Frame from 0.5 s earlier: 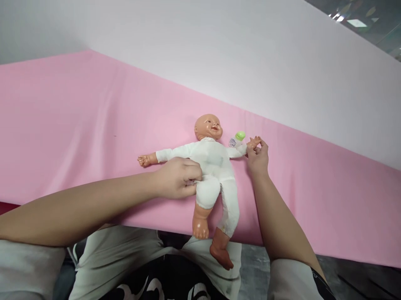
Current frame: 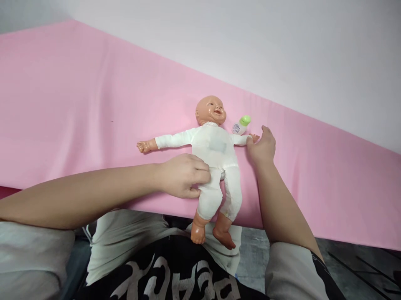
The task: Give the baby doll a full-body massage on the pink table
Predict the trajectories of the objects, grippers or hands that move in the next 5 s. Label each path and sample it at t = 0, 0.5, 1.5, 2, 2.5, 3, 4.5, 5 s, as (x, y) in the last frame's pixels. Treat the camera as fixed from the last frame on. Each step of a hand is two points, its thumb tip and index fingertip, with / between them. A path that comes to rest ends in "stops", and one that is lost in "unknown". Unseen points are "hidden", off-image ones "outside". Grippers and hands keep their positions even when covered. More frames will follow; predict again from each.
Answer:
baby doll in white suit: (214, 154) (209, 154) (201, 151) (201, 152) (200, 148) stops
left hand: (202, 188)/(198, 187) (187, 158)/(187, 157) (194, 134)/(181, 112) (191, 137)/(198, 130) (184, 125)/(183, 107) unknown
right hand: (249, 137)/(260, 126) (226, 148)/(218, 142) (194, 205)/(185, 200) (216, 162)/(208, 145) (198, 207)/(193, 178) (191, 219)/(185, 207) (185, 238)/(184, 207) (201, 177)/(204, 158)

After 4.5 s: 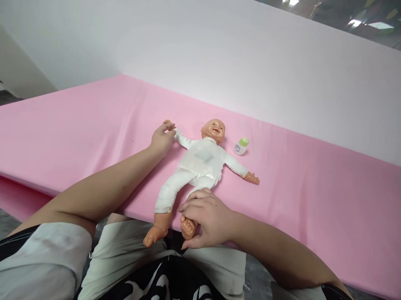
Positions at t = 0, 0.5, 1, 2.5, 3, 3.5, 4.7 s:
left hand: (175, 130)/(175, 125) (199, 156)/(204, 151) (190, 143)/(191, 129) (189, 141)/(190, 129) (185, 136)/(184, 123) (200, 162)/(207, 151) (194, 151)/(197, 135)
right hand: (181, 253)/(183, 220) (200, 190)/(203, 172) (190, 224)/(195, 197) (186, 218)/(191, 193) (182, 254)/(188, 216) (210, 174)/(213, 158) (204, 197)/(200, 186)

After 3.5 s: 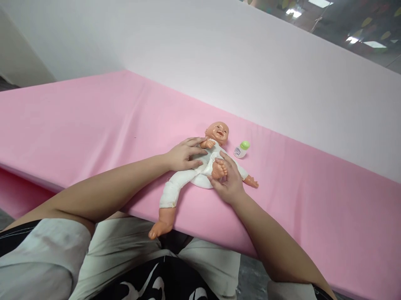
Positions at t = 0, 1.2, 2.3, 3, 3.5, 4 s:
left hand: (202, 164)/(209, 153) (196, 153)/(200, 137) (184, 136)/(183, 126) (199, 158)/(205, 148) (180, 136)/(180, 129) (178, 139)/(178, 135)
right hand: (211, 177)/(215, 160) (205, 199)/(203, 188) (181, 233)/(181, 216) (219, 176)/(219, 165) (189, 226)/(187, 217) (187, 227)/(190, 209)

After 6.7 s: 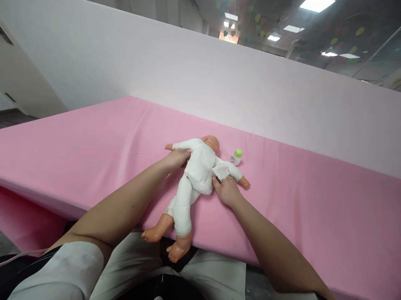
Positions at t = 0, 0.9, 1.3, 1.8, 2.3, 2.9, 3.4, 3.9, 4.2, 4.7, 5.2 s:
baby doll in white suit: (200, 171) (209, 168) (208, 169) (209, 167) (207, 171) (205, 171) (205, 171) (205, 178) stops
right hand: (213, 177)/(212, 171) (204, 186)/(215, 165) (214, 190)/(215, 165) (212, 181)/(211, 177) (209, 187)/(206, 190) (210, 185)/(207, 179) (212, 179)/(209, 171) (212, 180)/(206, 178) (215, 177)/(210, 170) (212, 179)/(211, 166) (210, 181)/(211, 164)

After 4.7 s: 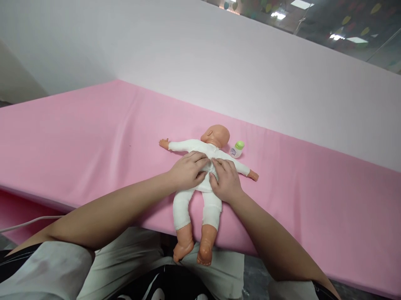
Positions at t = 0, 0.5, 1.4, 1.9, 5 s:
baby doll in white suit: (206, 172) (207, 172) (205, 172) (203, 169) (213, 193)
left hand: (204, 171)/(210, 162) (205, 174)/(213, 157) (205, 174)/(211, 154) (199, 157)/(191, 164) (212, 192)/(221, 181)
right hand: (211, 173)/(210, 160) (210, 175)/(211, 157) (207, 175)/(214, 154) (218, 163)/(216, 157) unknown

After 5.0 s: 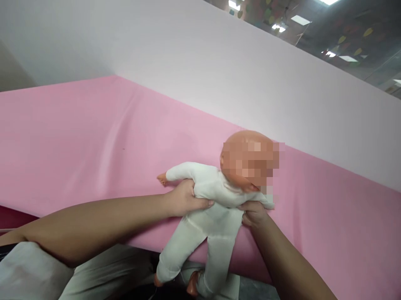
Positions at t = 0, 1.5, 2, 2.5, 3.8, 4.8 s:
baby doll in white suit: (214, 208) (203, 179) (205, 180) (204, 182) stops
left hand: (214, 208)/(223, 194) (210, 141)/(205, 135) (213, 141)/(209, 134) (211, 139)/(211, 136) (214, 143)/(210, 135) (215, 144)/(210, 135)

